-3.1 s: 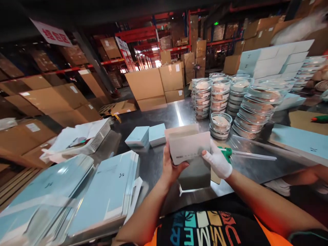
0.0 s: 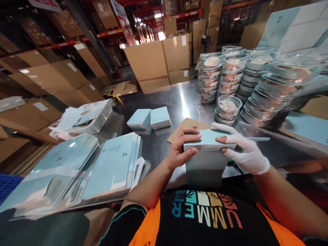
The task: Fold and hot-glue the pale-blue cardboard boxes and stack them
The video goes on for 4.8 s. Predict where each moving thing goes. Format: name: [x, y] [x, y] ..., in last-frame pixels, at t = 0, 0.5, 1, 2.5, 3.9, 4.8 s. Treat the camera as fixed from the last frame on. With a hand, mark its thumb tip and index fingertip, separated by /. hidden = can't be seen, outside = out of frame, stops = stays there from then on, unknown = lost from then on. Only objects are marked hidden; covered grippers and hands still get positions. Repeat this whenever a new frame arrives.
pale-blue cardboard box: [206, 156] [208, 154] [164, 107] [169, 129] [179, 131] [188, 129]
green hot glue gun: [233, 163] [233, 163] [233, 163] [233, 163] [223, 141] [232, 142]
left hand: [198, 151]/[200, 137] [200, 147]/[204, 139] [154, 123]/[144, 114] [163, 149]/[165, 145] [173, 144]/[171, 139] [179, 144]/[174, 136]
right hand: [222, 149]/[217, 141] [219, 146]/[211, 138] [229, 115]/[234, 104] [267, 164]/[261, 158] [232, 156]/[231, 152] [238, 105]/[235, 104]

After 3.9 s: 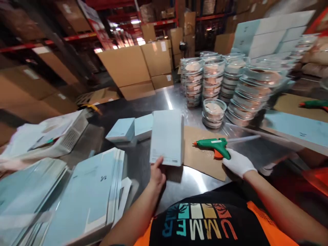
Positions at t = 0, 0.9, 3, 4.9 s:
pale-blue cardboard box: [167, 138] [177, 136] [192, 158] [186, 164]
green hot glue gun: [214, 146] [224, 146] [224, 146] hidden
left hand: [163, 154]/[160, 148] [168, 154]/[163, 144] [189, 174]/[179, 158] [177, 157]/[171, 149]
right hand: [224, 157]/[222, 154] [223, 106]/[220, 104] [205, 150]/[207, 135] unknown

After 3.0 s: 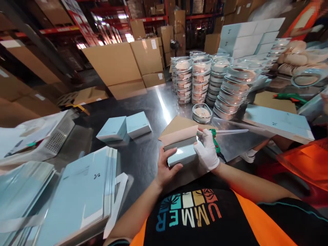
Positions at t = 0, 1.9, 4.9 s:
pale-blue cardboard box: [182, 149] [176, 154] [145, 117]
green hot glue gun: [214, 139] hidden [204, 132]
pale-blue cardboard box: [113, 130] [113, 130] [104, 130]
pale-blue cardboard box: [138, 125] [138, 125] [126, 122]
left hand: [180, 163]/[171, 151] [168, 148]/[163, 142] [122, 133]/[120, 125]

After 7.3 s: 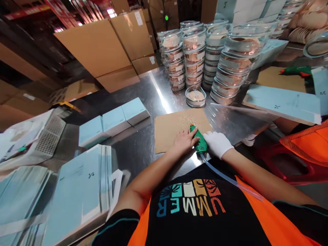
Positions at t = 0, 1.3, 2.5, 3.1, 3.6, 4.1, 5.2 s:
left hand: [198, 138]/[196, 129] [190, 146]/[190, 142] [178, 139]/[180, 138] [193, 145]/[198, 135] [192, 139]/[193, 128] [199, 135]/[189, 132] unknown
right hand: [206, 140]/[205, 140] [205, 141]/[203, 137] [202, 146]/[200, 138] [214, 148]/[207, 140] stops

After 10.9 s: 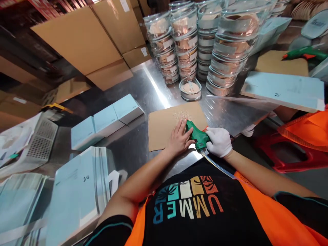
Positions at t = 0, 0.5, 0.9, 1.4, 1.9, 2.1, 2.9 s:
left hand: [195, 139]/[193, 127] [197, 127]/[191, 118] [197, 136]/[193, 126] [196, 129]/[185, 116] [175, 115]/[183, 127] [174, 117]/[184, 124] [201, 136]/[196, 121]

